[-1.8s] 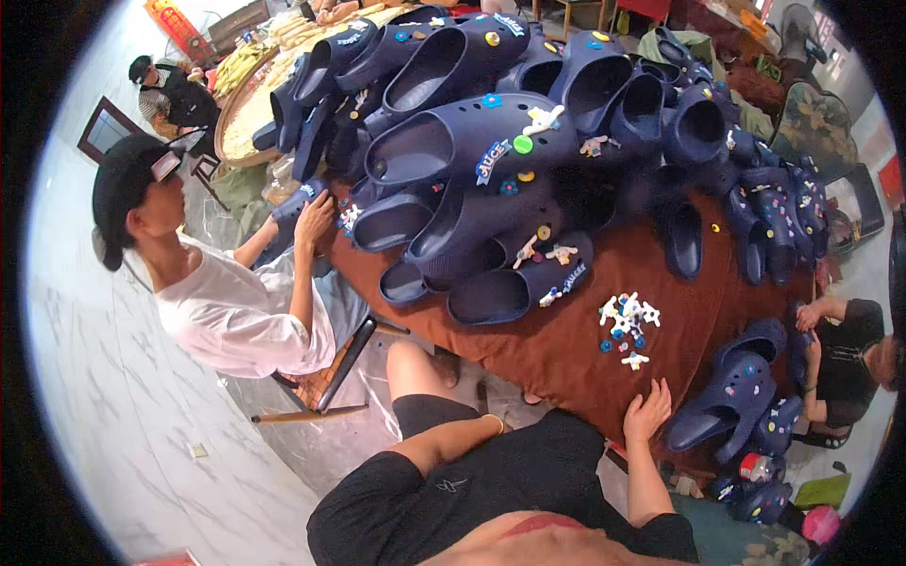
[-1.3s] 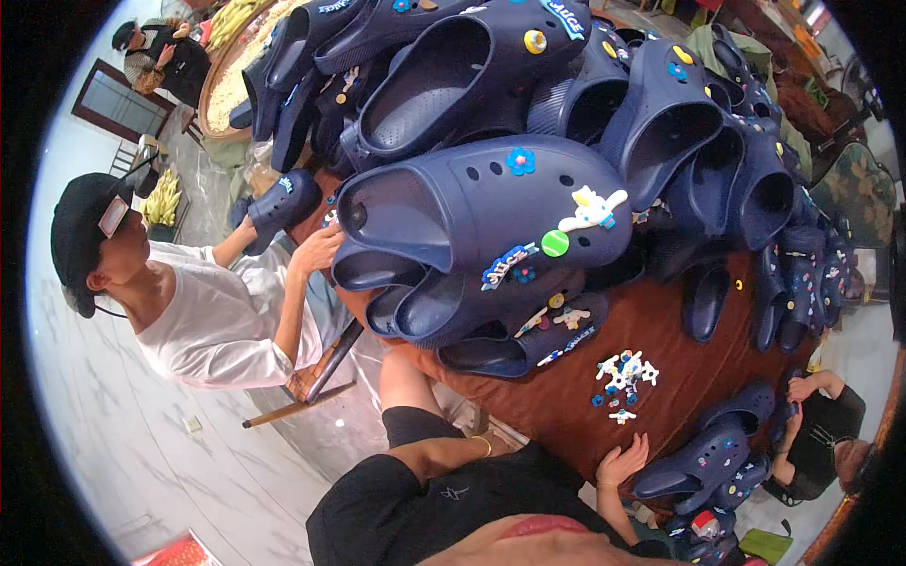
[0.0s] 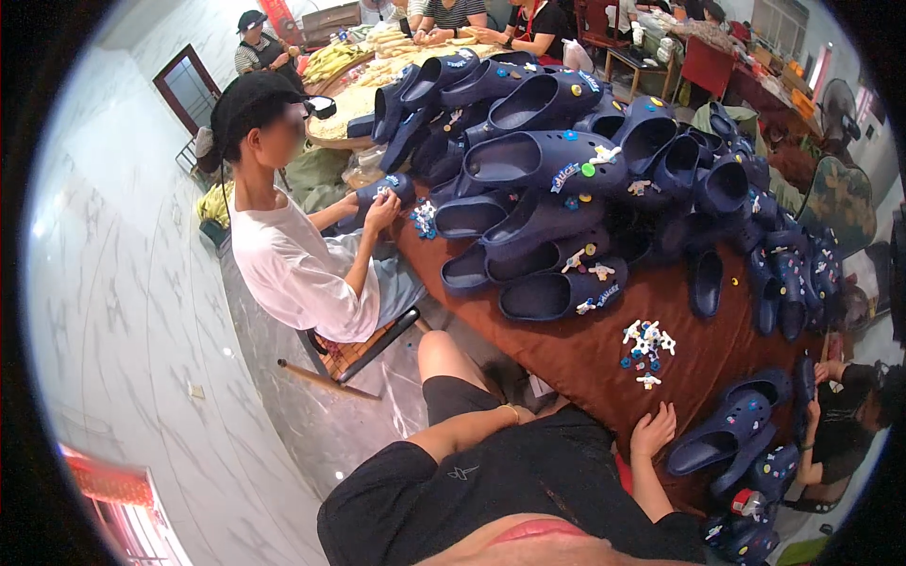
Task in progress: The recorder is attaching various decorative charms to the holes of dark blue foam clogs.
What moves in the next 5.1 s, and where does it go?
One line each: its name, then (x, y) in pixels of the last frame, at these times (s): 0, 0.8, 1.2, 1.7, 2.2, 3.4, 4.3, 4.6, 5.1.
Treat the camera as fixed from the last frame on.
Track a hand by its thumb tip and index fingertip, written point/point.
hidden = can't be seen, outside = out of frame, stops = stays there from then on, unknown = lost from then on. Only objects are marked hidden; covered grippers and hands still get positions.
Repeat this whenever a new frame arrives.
left hand: (535, 432)/(533, 427) (526, 432)/(524, 427) (526, 429)/(527, 427) (523, 431)/(524, 431) (546, 427)/(549, 427) (549, 419)/(544, 416) (546, 420)/(546, 417) (534, 422)/(536, 413) (534, 413)/(537, 403)

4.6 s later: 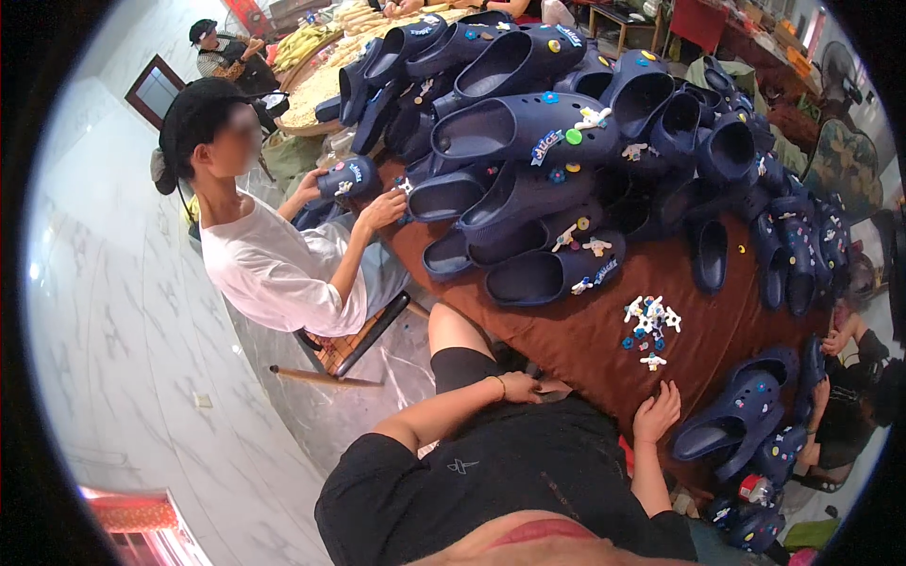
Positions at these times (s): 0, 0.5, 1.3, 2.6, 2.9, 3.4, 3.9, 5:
left hand: (537, 404)/(539, 394) (537, 395)/(539, 383) (535, 392)/(536, 383) (579, 367)/(589, 352) (585, 374)/(596, 357) (582, 371)/(592, 354) (583, 371)/(594, 354) (591, 358)/(596, 325)
right hand: (656, 402)/(668, 385) (657, 396)/(669, 380) (656, 395)/(668, 379) (722, 242)/(726, 238) (733, 201)/(737, 217) (727, 197)/(731, 219) (744, 198)/(735, 208) (675, 292)/(697, 273)

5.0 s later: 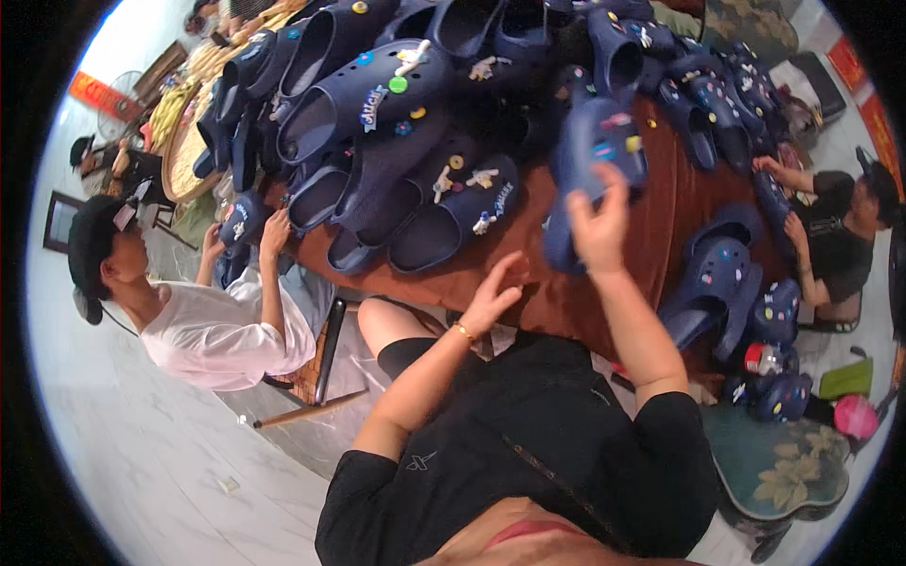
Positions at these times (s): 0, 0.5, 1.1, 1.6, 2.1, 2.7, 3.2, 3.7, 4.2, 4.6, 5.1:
dark blue clog with small colorful charms: (592, 170) (509, 255) (530, 273) (478, 307) (492, 309) (514, 293) (532, 260) (539, 271) (531, 269) (521, 267) (532, 264)
dark blue foam clog: hidden (569, 128) (605, 134) (615, 152) stops
yellow ring charm: (633, 143) (603, 196) (572, 247) (513, 281) (538, 283) (558, 270) (566, 248) (572, 257) hidden hidden hidden
left hand: (525, 293)/(520, 257) (479, 307)/(474, 272) (496, 305)/(490, 276) (441, 339)/(438, 312) (461, 340)/(456, 311) (481, 315)/(478, 289) (513, 308)/(527, 293) (543, 294)/(548, 285) (557, 258)/(561, 244) (558, 254)/(558, 242) (556, 267)/(558, 256)
right hand: (584, 194)/(601, 166) (586, 196)/(585, 188) (622, 165)/(630, 171) (584, 273)/(610, 232) (555, 239)/(562, 216) (607, 236)/(615, 217) (580, 245)/(579, 231) (569, 260)/(573, 250) (569, 238)/(573, 227) (553, 237)/(557, 235) (584, 270)/(586, 254)

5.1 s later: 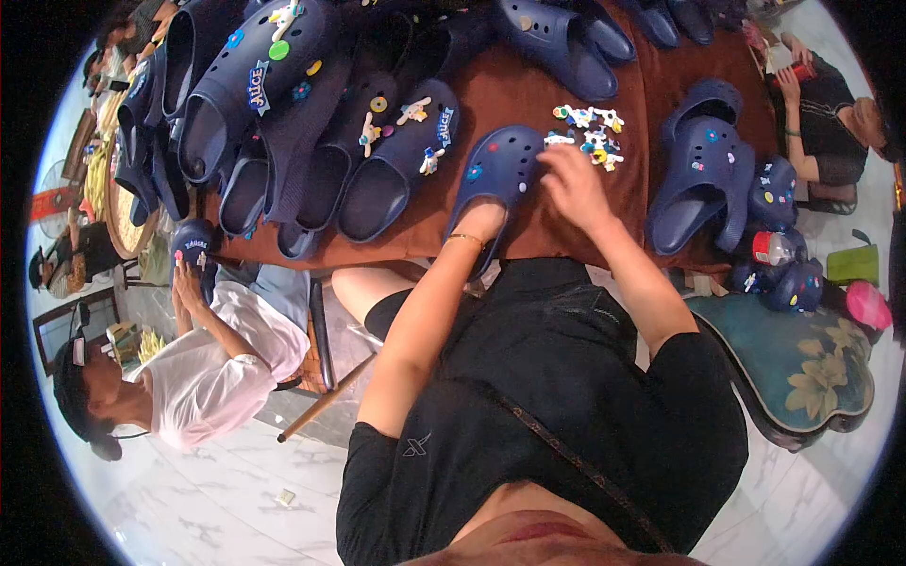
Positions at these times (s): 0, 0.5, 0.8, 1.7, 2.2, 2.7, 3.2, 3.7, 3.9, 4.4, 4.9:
dark blue clog with small colorful charms: (493, 184) (494, 183) (497, 185) (516, 183) (501, 180) (502, 194) (504, 186) (505, 183) (504, 184) (496, 190) (493, 183)
white bunny charm: hidden hidden hidden hidden hidden hidden hidden hidden (582, 119) (538, 146) (544, 136)
left hand: (520, 180)/(519, 167) (521, 192)/(522, 176) (525, 198)/(527, 182) (519, 205)/(525, 194) (524, 169)/(523, 152) (498, 146)/(488, 131) (508, 140)/(500, 126) (524, 147)/(521, 135) (529, 152)/(527, 141) (536, 159)/(535, 151) (530, 160)/(533, 150)
right hand: (552, 177)/(550, 159) (529, 198)/(530, 188) (529, 198)/(532, 191) (475, 180)/(477, 172) (538, 141)/(538, 136) (568, 153)/(575, 131) (568, 143)/(580, 131) (583, 134)/(592, 117) (586, 128)/(589, 114) (549, 147)/(548, 127) (553, 137)/(555, 128)

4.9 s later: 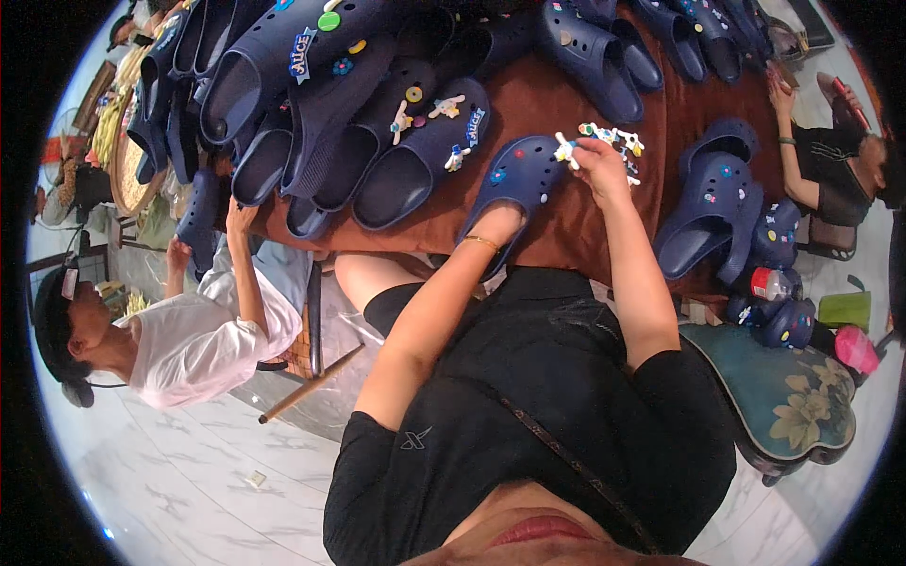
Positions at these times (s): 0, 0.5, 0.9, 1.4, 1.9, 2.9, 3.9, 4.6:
dark blue clog with small colorful charms: (512, 188) (515, 187) (514, 186) (514, 189) (512, 193) (514, 198) (586, 57) hidden
white bunny charm: (566, 150) (551, 156) (552, 154) (556, 160) (547, 161) (558, 157) outside hidden
left hand: (552, 171)/(555, 162) (548, 173)/(551, 161) (548, 172)/(550, 158) (555, 178)/(558, 172) (547, 159)/(545, 163) (534, 242)/(532, 218) (523, 224)/(523, 198) (505, 214)/(507, 197)
right hand: (575, 152)/(577, 144) (557, 158)/(564, 153) (557, 159)/(565, 160) (555, 156)/(562, 149) (562, 153)/(576, 144) (594, 152)/(594, 148) (589, 159)/(605, 122) (546, 56)/(544, 51)

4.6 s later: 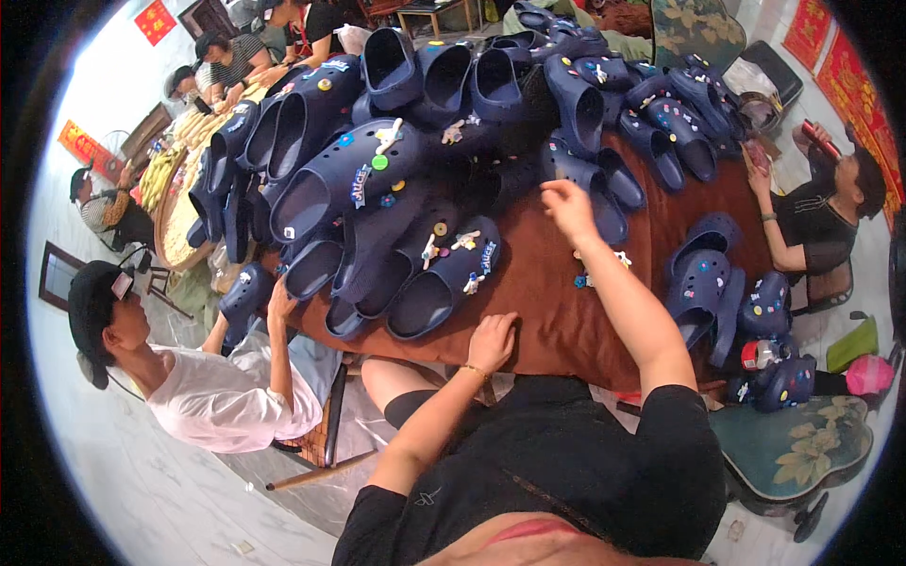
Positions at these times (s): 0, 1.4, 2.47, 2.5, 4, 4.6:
left hand: (513, 332)/(515, 317) (505, 315)/(496, 289) (499, 326)/(492, 304) (496, 327)/(488, 307) (510, 317)/(492, 318) (515, 321)/(502, 320)
right hand: (544, 193)/(542, 188) (516, 366)/(520, 356) (550, 308)/(568, 282) (546, 317)/(567, 289) (531, 252)/(535, 257) (523, 282)/(532, 284)

